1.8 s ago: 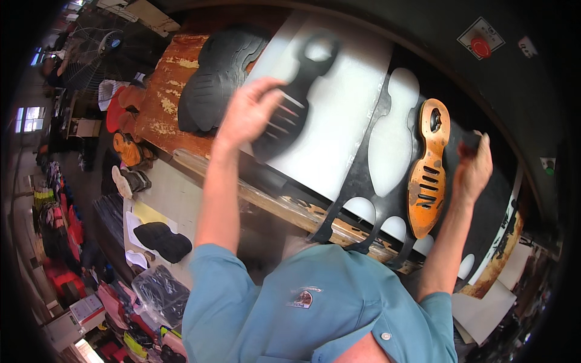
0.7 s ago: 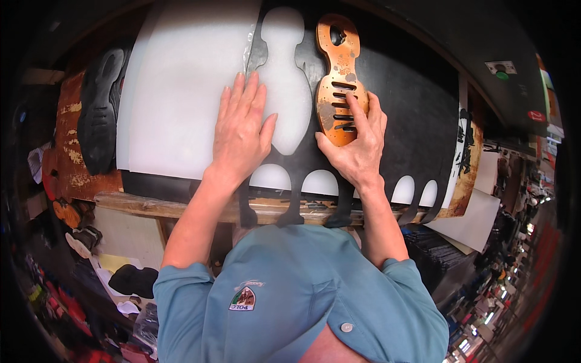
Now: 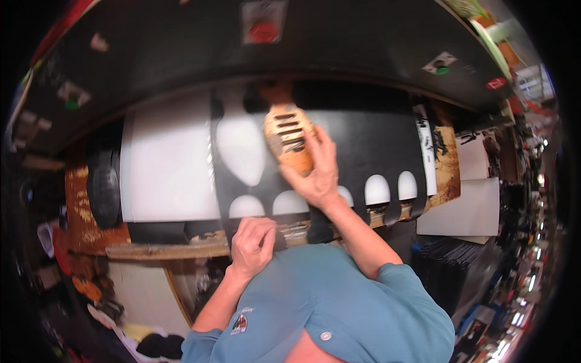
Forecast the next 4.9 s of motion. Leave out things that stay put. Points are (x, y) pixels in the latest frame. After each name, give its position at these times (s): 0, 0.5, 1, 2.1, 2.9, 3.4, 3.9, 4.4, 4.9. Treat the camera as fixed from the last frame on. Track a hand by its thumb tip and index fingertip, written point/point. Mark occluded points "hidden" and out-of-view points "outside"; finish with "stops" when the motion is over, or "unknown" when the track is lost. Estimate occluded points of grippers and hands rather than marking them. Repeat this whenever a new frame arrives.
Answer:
orange sole-shaped cutting die: (287, 127) (281, 150) hidden (278, 132) (285, 122) (285, 122) (279, 114) (308, 109) (331, 107)
large black sheet with cut-out holes: (318, 154) (335, 184) (335, 191) (313, 168) (311, 138) stops
large white cutting board: (263, 163) (264, 173) (283, 175) (256, 173) (264, 151) stops
left hand: (274, 231)/(274, 229) (260, 210)/(258, 211) (260, 206)/(258, 209) (268, 227)/(266, 222) (251, 149)/(250, 145) (248, 149)/(248, 147) (258, 128)/(256, 108) (304, 150)/(283, 121) (278, 161)/(266, 136)
right hand: (285, 168)/(306, 131) (444, 108)/(440, 108) (359, 183)/(362, 186) (290, 149)/(294, 124) (304, 143)/(303, 136) (389, 120)/(388, 123) (275, 159)/(290, 118) (322, 139)/(316, 110) (328, 155)/(341, 121)

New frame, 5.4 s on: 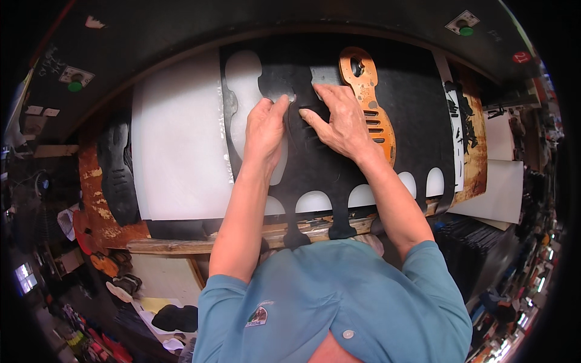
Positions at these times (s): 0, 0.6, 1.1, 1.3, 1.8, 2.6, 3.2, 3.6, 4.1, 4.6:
orange sole-shaped cutting die: (369, 105) (369, 105) (369, 105) (369, 105) (369, 105) (367, 108) (364, 107) (358, 104) (334, 97) (335, 111)
black slotted sole cutout: (301, 118) (426, 98) (339, 145) (344, 149) (335, 167) (283, 152) (118, 172) stops
left hand: (282, 97)/(287, 99) (276, 100)/(287, 101) (324, 146)/(311, 117) (322, 156)/(313, 119) (324, 156)/(326, 127) (267, 157)/(257, 128) (183, 137)/(170, 121) (283, 147)/(270, 115) (271, 147)/(262, 118) (294, 218)/(300, 216)
right hand: (305, 113)/(317, 86) (434, 85)/(425, 67) (346, 161)/(369, 131) (345, 136)/(384, 81) (359, 105)/(343, 108) (362, 156)/(381, 112) (358, 156)/(376, 112) (355, 155)/(368, 114) (332, 147)/(343, 108) (327, 157)/(350, 118)

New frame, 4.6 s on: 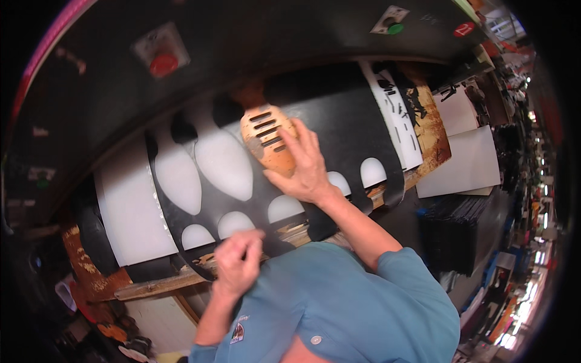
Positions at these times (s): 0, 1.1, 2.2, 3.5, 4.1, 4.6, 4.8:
orange sole-shaped cutting die: (264, 129) hidden (280, 215) (310, 220) (309, 223) (305, 229) (305, 229)
black slotted sole cutout: hidden hidden hidden (240, 242) (250, 264) (268, 258) (280, 252)
large black sheet with cut-out holes: (277, 159) (305, 189) (289, 242) (283, 237) stops
large white cutting board: (241, 168) (265, 180) (254, 231) (243, 223) stops
left hand: (253, 239)/(258, 235) (258, 214)/(255, 220) (259, 229)/(254, 214) (233, 272)/(230, 256) (239, 282)/(233, 259) (262, 259)/(257, 231) (269, 260)/(269, 227)
right hand: (272, 173)/(283, 131) (352, 169)/(353, 171) (286, 234)/(294, 191) (331, 228)/(311, 189) (311, 236)/(316, 210) (265, 217)/(259, 202) (275, 204)/(267, 195)

